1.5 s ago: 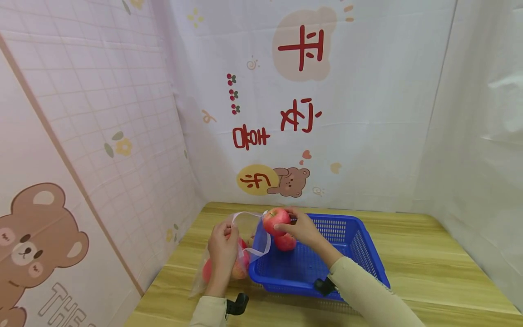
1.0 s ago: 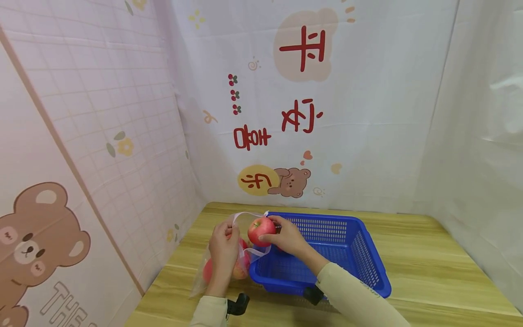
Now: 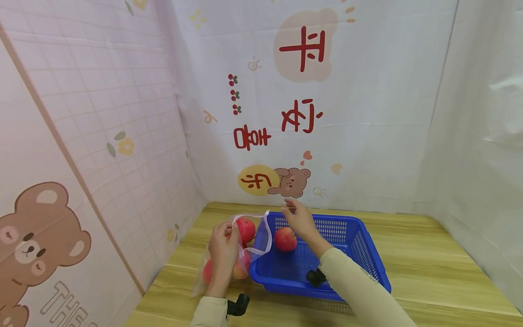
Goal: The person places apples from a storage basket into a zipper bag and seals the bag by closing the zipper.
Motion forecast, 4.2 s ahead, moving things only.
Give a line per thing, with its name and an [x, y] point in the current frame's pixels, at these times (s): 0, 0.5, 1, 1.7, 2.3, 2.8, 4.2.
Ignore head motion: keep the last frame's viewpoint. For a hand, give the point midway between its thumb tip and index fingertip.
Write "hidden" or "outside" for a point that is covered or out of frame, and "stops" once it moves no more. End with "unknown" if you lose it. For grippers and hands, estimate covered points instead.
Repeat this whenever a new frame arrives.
red apple: [285, 240] [285, 240] [285, 240] [285, 239] [285, 241] [284, 242] [286, 224]
right hand: [284, 204] [289, 203] [291, 218] [286, 235] [287, 239] [287, 241] [289, 221]

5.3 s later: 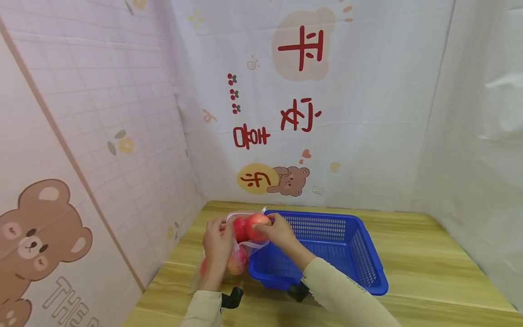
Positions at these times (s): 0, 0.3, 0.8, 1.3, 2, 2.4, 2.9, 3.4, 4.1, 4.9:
red apple: [257, 227] [249, 228] [242, 231] [242, 231] [242, 231] [242, 229] [240, 229] hidden hidden hidden
clear plastic zipper bag: [232, 250] [231, 250] [231, 249] [231, 249] [228, 248] [225, 241] [223, 239] [222, 238] [223, 236] [225, 231]
left hand: [230, 223] [230, 223] [226, 222] [226, 223] [221, 221] [209, 208] [198, 204] [189, 214] [182, 209] [193, 186]
right hand: [261, 224] [254, 223] [268, 217] [267, 212] [263, 217] [258, 212] [251, 210] [251, 210] [258, 207] [261, 208]

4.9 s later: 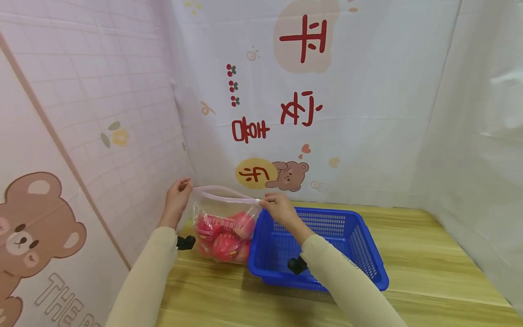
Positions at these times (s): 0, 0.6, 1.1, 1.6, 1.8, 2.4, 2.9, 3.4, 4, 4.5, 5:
left hand: [191, 181] [241, 185] [258, 201] [258, 204] [257, 205] [254, 206] [247, 205] [239, 205] [229, 204] [223, 204] [215, 203]

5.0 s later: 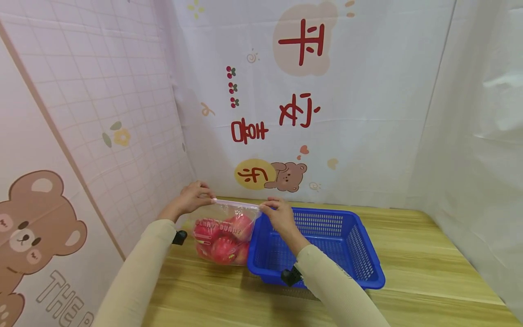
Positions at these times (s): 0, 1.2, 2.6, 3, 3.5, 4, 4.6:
clear plastic zipper bag: [222, 232] [222, 232] [219, 236] [213, 240] [206, 253] [210, 250] [213, 246]
left hand: [214, 202] [185, 199] [179, 205] [173, 206] [170, 207] [180, 207] [182, 199]
right hand: [261, 207] [262, 205] [255, 208] [246, 212] [248, 218] [255, 214] [266, 211]

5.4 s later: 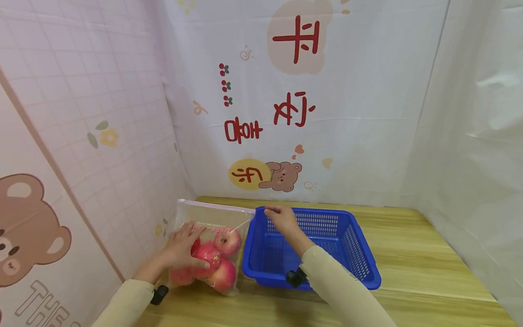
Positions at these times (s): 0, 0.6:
left hand: [206, 247] [221, 222]

